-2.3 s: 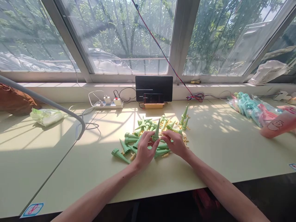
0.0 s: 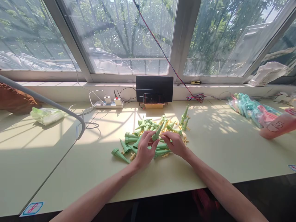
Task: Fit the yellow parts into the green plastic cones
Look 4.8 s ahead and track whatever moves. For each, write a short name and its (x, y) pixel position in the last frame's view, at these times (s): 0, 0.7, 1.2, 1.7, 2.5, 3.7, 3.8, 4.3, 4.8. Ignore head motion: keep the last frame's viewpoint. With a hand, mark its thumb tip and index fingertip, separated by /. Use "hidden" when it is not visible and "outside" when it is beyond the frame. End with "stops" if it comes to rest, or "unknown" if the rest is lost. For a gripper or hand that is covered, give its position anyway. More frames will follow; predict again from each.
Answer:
right hand: (163, 137)/(161, 139) (163, 136)/(162, 137) (161, 140)/(160, 135) (161, 139)/(160, 136) (161, 140)/(160, 137) (164, 136)/(164, 141) (164, 136)/(162, 140) (162, 137)/(160, 133) (163, 137)/(160, 134)

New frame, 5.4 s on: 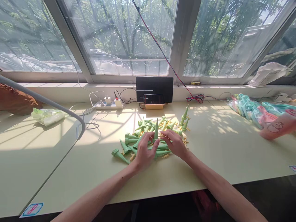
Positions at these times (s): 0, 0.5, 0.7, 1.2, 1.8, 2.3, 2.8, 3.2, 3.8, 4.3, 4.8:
green plastic cone: (156, 131) (158, 133) (159, 134) (157, 131) (156, 131) (161, 135) (166, 135) (170, 139) (157, 131) stops
left hand: (158, 140)/(156, 136) (157, 140)/(158, 134) (157, 141)/(159, 135) (157, 140)/(156, 134) (157, 140)/(156, 134) (158, 142)/(162, 133) (159, 143)/(164, 135) (158, 146)/(167, 138) (158, 140)/(157, 133) stops
right hand: (163, 137)/(160, 135) (164, 137)/(162, 140) (164, 137)/(164, 142) (163, 138)/(161, 137) (162, 139)/(160, 138) (165, 137)/(165, 142) (166, 137)/(162, 141) (166, 137)/(160, 137) (163, 138)/(161, 133) stops

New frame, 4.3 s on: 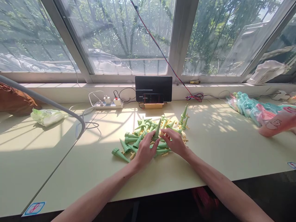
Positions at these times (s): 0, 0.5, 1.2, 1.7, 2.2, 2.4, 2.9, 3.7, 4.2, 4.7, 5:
right hand: (162, 135)/(160, 133) (162, 136)/(159, 132) (162, 136)/(158, 132) (163, 136)/(159, 135) (163, 137)/(161, 140) (164, 136)/(164, 142) (161, 137)/(159, 135) stops

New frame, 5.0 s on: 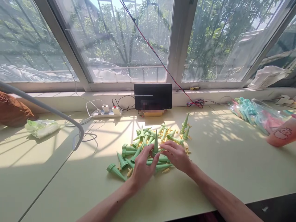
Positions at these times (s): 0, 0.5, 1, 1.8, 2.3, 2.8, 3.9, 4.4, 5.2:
right hand: (163, 151)/(159, 147) (164, 151)/(159, 147) (163, 151)/(159, 147) (164, 150)/(163, 149) (164, 148)/(164, 150) (165, 146)/(167, 153) (162, 151)/(158, 147) (162, 152)/(158, 147) (163, 151)/(161, 155)

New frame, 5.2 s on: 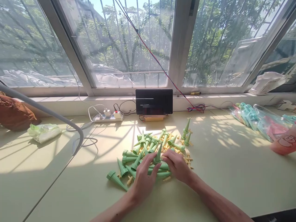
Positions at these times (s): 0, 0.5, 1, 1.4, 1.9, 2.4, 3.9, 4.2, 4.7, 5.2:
green plastic cone: (159, 155) (158, 155) (155, 151) (155, 150) (161, 152) (158, 151) (159, 151) (156, 148) (158, 150) (162, 155)
left hand: (158, 163)/(159, 155) (159, 163)/(159, 155) (156, 161)/(154, 154) (157, 161)/(155, 153) (160, 162)/(161, 154) (159, 160)/(158, 153) (161, 161)/(160, 153) (158, 157)/(157, 152) (161, 161)/(160, 154) (161, 163)/(163, 155)
right hand: (165, 157)/(163, 162) (166, 156)/(165, 164) (162, 162)/(159, 155) (163, 159)/(159, 155) (167, 155)/(165, 160) (166, 156)/(163, 151) (166, 155)/(164, 158) (164, 159)/(162, 154) (166, 158)/(164, 160) (167, 154)/(169, 162)

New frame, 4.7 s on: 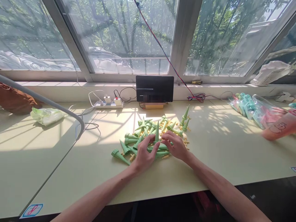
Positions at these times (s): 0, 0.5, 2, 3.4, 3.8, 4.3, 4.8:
green plastic cone: (157, 134) (161, 138) (157, 136) (160, 133) (157, 140) (158, 143) (159, 134)
left hand: (159, 143)/(159, 137) (159, 144)/(161, 138) (157, 141)/(157, 133) (155, 139)/(158, 135) (152, 135)/(157, 149) (155, 140)/(154, 151) (159, 145)/(165, 137)

